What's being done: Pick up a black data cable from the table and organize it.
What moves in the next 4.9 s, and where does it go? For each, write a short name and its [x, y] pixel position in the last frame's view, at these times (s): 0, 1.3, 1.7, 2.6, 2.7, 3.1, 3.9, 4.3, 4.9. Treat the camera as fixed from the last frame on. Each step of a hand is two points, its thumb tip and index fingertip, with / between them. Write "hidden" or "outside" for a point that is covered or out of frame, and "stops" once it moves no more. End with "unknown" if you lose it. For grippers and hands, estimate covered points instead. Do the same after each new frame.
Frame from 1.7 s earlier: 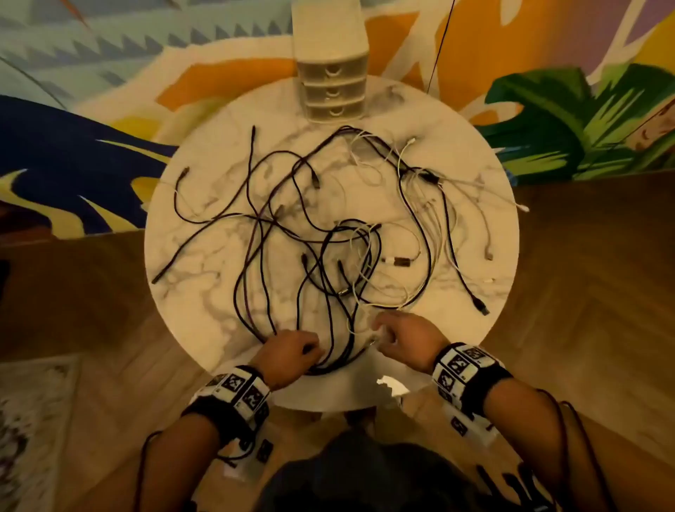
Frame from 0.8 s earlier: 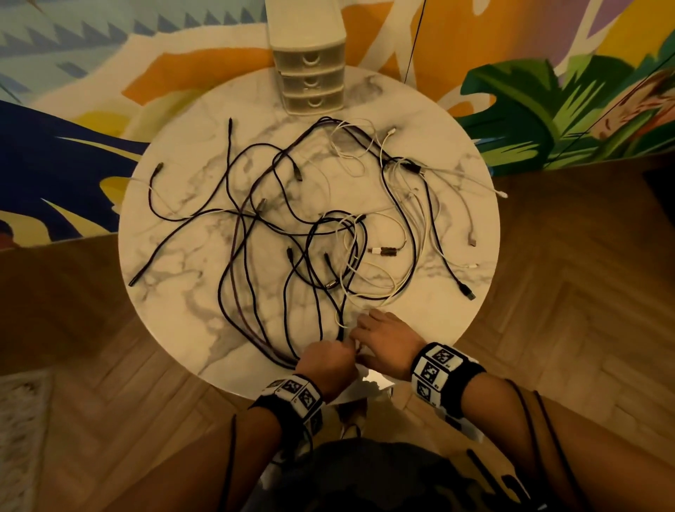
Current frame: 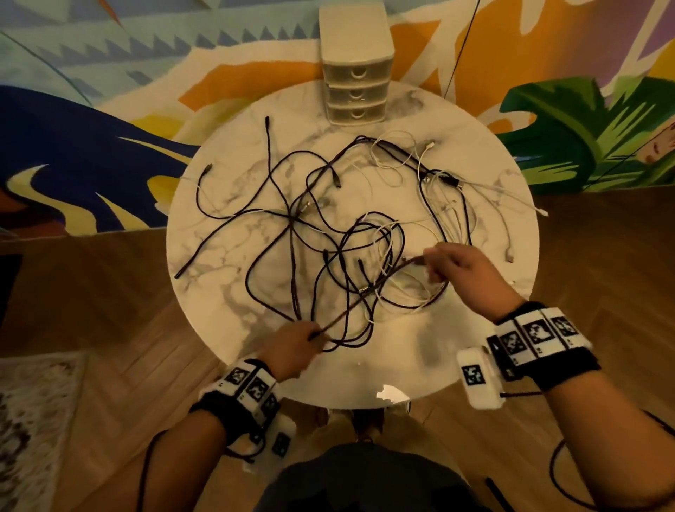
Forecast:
dark red braided cable: [337, 319] [352, 265] [336, 288] [316, 334] [305, 338] [304, 291] [346, 319] [341, 319] [394, 286]
tangle of black cables: [322, 248] [322, 248] [322, 248] [310, 224] [310, 219] [307, 224] [326, 241] [316, 249] [312, 256]
left hand: [328, 332]/[321, 348] [324, 269]/[317, 279] [319, 292]/[324, 296] [290, 255]/[290, 247] [291, 259]/[292, 250] [302, 303]/[300, 296] [312, 215]/[316, 216] [296, 241]/[298, 247] [283, 265]/[278, 270]
right hand: [426, 252]/[429, 273] [447, 267]/[444, 269] [350, 277]/[359, 287] [290, 249]/[288, 261] [292, 231]/[289, 245] [302, 233]/[299, 239] [326, 234]/[329, 243] [326, 216]/[331, 238] [364, 193]/[383, 217]

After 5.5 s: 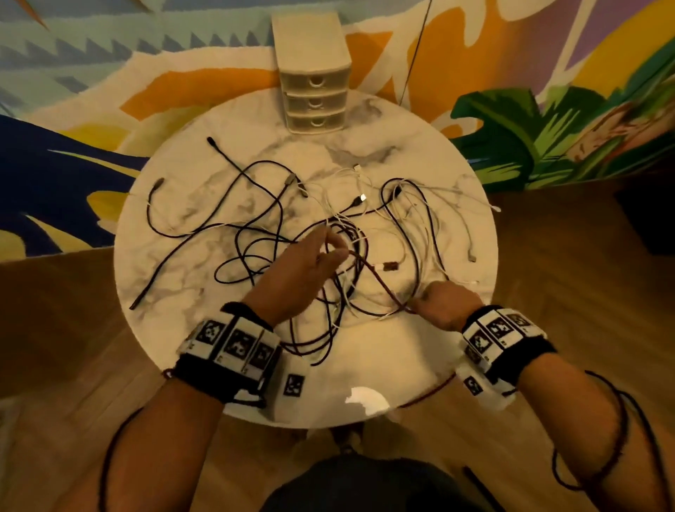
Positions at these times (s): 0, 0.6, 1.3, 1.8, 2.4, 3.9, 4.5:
dark red braided cable: [385, 287] [555, 276] outside [634, 300] [541, 308] [562, 228] [586, 195]
black data cable: [401, 182] [401, 182] [401, 182] [401, 182] [401, 182] [456, 258] [459, 188]
left hand: [347, 246]/[347, 252] [592, 175]/[595, 193] outside outside/[660, 290] [454, 306]/[469, 295] [466, 261]/[455, 259] [441, 180]/[434, 183]
right hand: [408, 296]/[428, 314] [552, 340]/[552, 364] [644, 329]/[629, 322] [589, 299]/[574, 306] [532, 265]/[524, 286] [530, 214]/[523, 239] [622, 138]/[607, 160]

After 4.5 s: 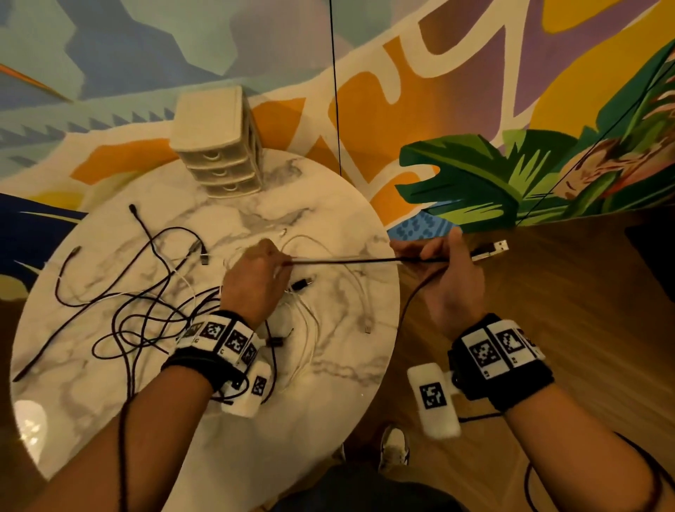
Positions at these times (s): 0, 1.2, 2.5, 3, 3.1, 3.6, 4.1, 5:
dark red braided cable: [413, 293] [352, 265] [404, 220] [339, 262] [327, 269] [369, 235] [388, 248] [515, 364]
black data cable: [343, 261] [300, 280] [305, 233] [332, 235] [373, 252] [302, 268] [325, 253] [454, 304]
left hand: [290, 264]/[289, 264] [266, 262]/[273, 261] [242, 253]/[244, 261] [279, 280]/[278, 283] [299, 301]/[297, 302] [247, 301]/[249, 294] [209, 260]/[218, 257] [436, 336]/[421, 329]
right hand: [454, 229]/[427, 258] [336, 262]/[328, 290] [379, 203]/[364, 231] [349, 244]/[320, 269] [307, 266]/[293, 299] [346, 226]/[316, 252] [369, 236]/[339, 261] [570, 276]/[516, 293]

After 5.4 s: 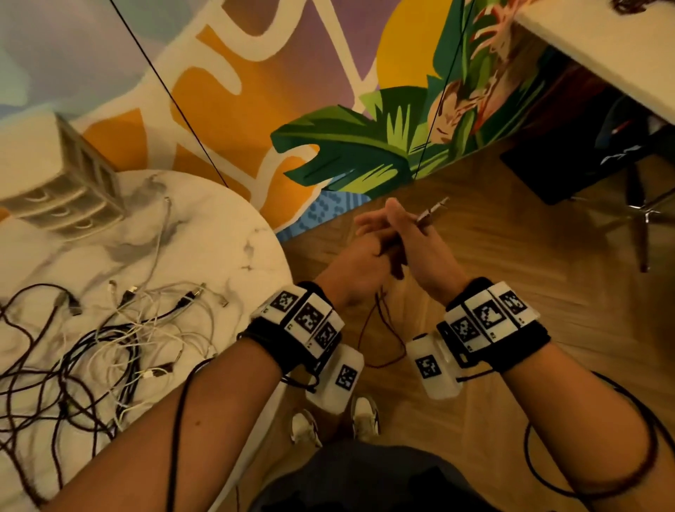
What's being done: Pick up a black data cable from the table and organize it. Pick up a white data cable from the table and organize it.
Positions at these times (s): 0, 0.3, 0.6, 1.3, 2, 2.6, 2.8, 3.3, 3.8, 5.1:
dark red braided cable: [382, 311] [377, 278] [384, 284] [377, 274] [386, 309] [364, 288] [357, 281] [319, 285] [248, 298] [242, 262]
black data cable: [380, 306] [375, 276] [381, 281] [370, 283] [388, 319] [366, 291] [359, 282] [318, 289] [248, 298] [247, 252]
white data cable: [179, 322] [179, 322] [179, 322] [179, 322] [179, 322] [179, 322] [179, 322] [179, 322] [142, 327] [205, 338]
left hand: [404, 240]/[424, 234] [400, 192]/[389, 224] [412, 185]/[389, 204] [407, 202]/[393, 233] [393, 243]/[379, 249] [376, 274]/[372, 271] [354, 260]/[346, 267] [220, 342]/[231, 323] [226, 297]/[230, 292] [104, 295]/[107, 315]
right hand: [390, 200]/[358, 219] [358, 296]/[378, 307] [398, 308]/[398, 325] [348, 305]/[351, 296] [357, 272]/[365, 278] [343, 293]/[346, 292] [332, 280]/[336, 303] [300, 282]/[294, 306] [234, 306]/[220, 316] [208, 237]/[208, 290]

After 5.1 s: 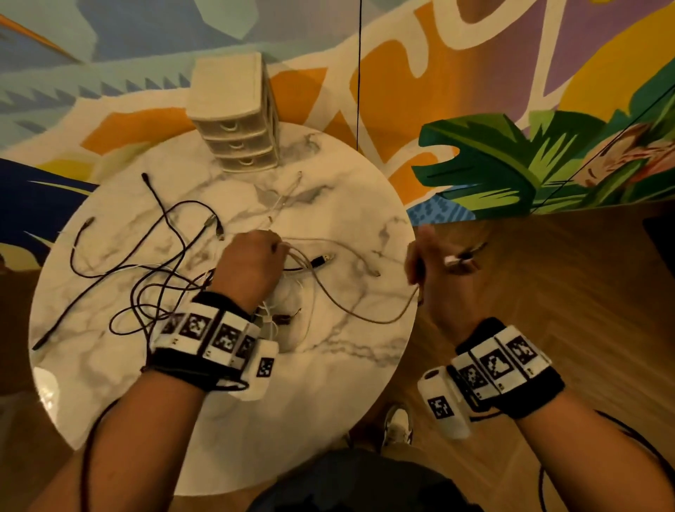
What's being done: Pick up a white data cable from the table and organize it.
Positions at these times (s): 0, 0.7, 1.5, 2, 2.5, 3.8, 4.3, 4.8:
dark red braided cable: [456, 264] [380, 275] [450, 256] [351, 242] [425, 201] [360, 229] [399, 226] [401, 214]
black data cable: [466, 255] [377, 264] [445, 240] [335, 234] [411, 188] [347, 232] [385, 227] [387, 216]
white data cable: [359, 315] [337, 272] [332, 298] [345, 326] [338, 221] [322, 246] [350, 250] [352, 266]
thin white cable: [283, 315] [276, 308] [262, 295] [258, 286] stops
left hand: [286, 240]/[279, 258] [304, 288]/[304, 296] [245, 240]/[257, 253] [327, 285]/[321, 291] [246, 243]/[247, 246] [271, 236]/[270, 242] [298, 270]/[298, 267] [335, 279]/[326, 248]
right hand: [425, 226]/[409, 278] [359, 260]/[341, 293] [426, 231]/[386, 259] [321, 239]/[309, 259] [390, 181]/[374, 226] [334, 232]/[348, 273] [370, 225]/[366, 264] [365, 215]/[359, 254]

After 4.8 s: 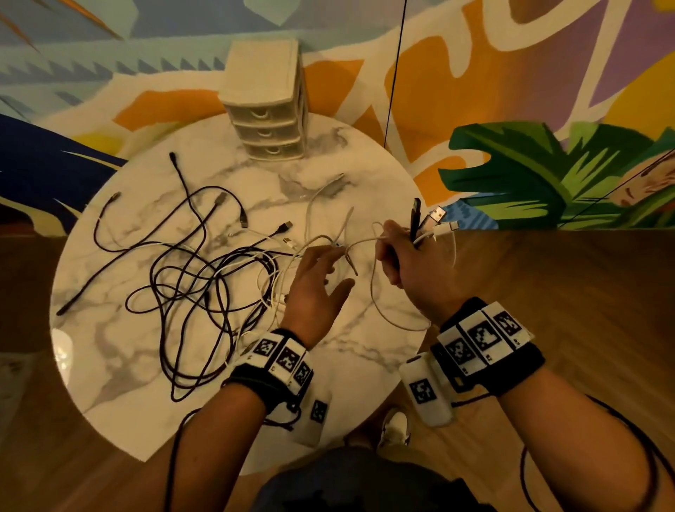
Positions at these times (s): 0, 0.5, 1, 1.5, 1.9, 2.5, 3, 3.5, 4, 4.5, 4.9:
dark red braided cable: [430, 222] [431, 221] [428, 226] [452, 267] [455, 276] [428, 215] [461, 257] [457, 238] [453, 217] [449, 196] [449, 264]
black data cable: [415, 222] [417, 221] [417, 225] [488, 191] [498, 207] [417, 218] [466, 250] [433, 216] [396, 236] [435, 199] [517, 183]
white data cable: [371, 269] [368, 238] [343, 228] [371, 209] [362, 180] [411, 237] [395, 208] [381, 236] [358, 233] [354, 220] [389, 211]
left hand: [352, 280]/[347, 247] [342, 264]/[355, 264] [275, 227]/[279, 233] [293, 236]/[275, 256] [219, 139]/[227, 165] [386, 246]/[385, 226] [289, 240]/[285, 256] [286, 184]/[291, 205] [306, 212]/[303, 233] [271, 229]/[272, 240] [252, 249]/[252, 268]
right hand: [391, 219]/[381, 258] [395, 219]/[380, 250] [402, 221]/[386, 246] [465, 182]/[445, 198] [481, 199]/[459, 211] [397, 216]/[394, 259] [512, 165]/[494, 174] [415, 210]/[395, 252] [379, 228]/[359, 275] [416, 187]/[376, 211] [501, 163]/[443, 177]

